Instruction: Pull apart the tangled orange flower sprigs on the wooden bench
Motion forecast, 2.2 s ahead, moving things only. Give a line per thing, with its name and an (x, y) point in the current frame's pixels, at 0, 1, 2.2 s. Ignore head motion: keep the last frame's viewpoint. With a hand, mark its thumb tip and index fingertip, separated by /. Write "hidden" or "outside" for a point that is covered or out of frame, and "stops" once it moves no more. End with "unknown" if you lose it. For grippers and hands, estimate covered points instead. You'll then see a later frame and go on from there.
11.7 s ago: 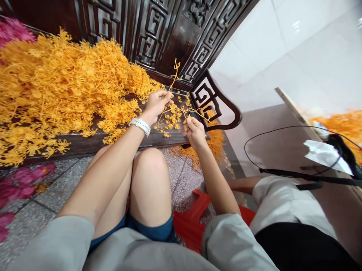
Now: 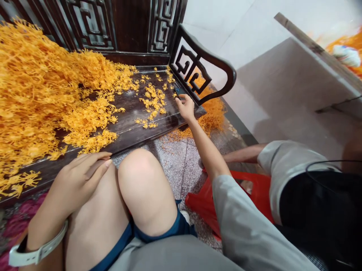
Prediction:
dark smartphone: (180, 92) (194, 94) (192, 94)
right hand: (175, 98)/(178, 96) (191, 103)/(199, 98) (195, 102)/(200, 97)

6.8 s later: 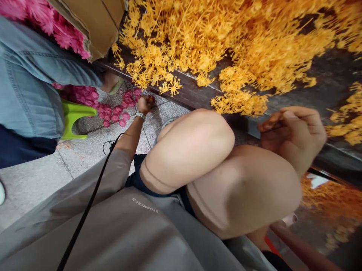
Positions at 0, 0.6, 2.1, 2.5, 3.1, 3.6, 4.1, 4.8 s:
tangled heap of orange flower sprigs: (238, 38) (238, 38) (238, 38) (238, 38) (238, 38) (238, 38) outside hidden
small clump of orange flowers: (149, 99) hidden hidden hidden (146, 104) (359, 26) hidden hidden
left hand: (151, 103)/(150, 101) (153, 114)/(152, 115) unknown
right hand: (281, 116)/(286, 112) (280, 115)/(283, 111) (284, 116)/(285, 117) (296, 118)/(283, 120) (268, 85)/(263, 75) (326, 83)/(325, 78) unknown

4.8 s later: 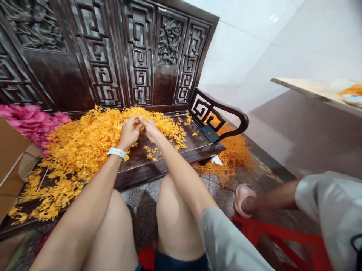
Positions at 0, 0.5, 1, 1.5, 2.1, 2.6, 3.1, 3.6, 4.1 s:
tangled heap of orange flower sprigs: (102, 143) (107, 137) (106, 140) (108, 138) (105, 138) (105, 135) (105, 137) stops
orange flower sprig: hidden hidden hidden hidden hidden hidden (189, 103) (165, 107) (153, 117)
left hand: (140, 124)/(141, 119) (138, 132)/(137, 120) (123, 126)/(122, 116) (120, 126)/(118, 116) (138, 124)/(137, 112) (124, 117)/(117, 108) unknown
right hand: (138, 113)/(140, 121) (160, 116)/(165, 117) unknown

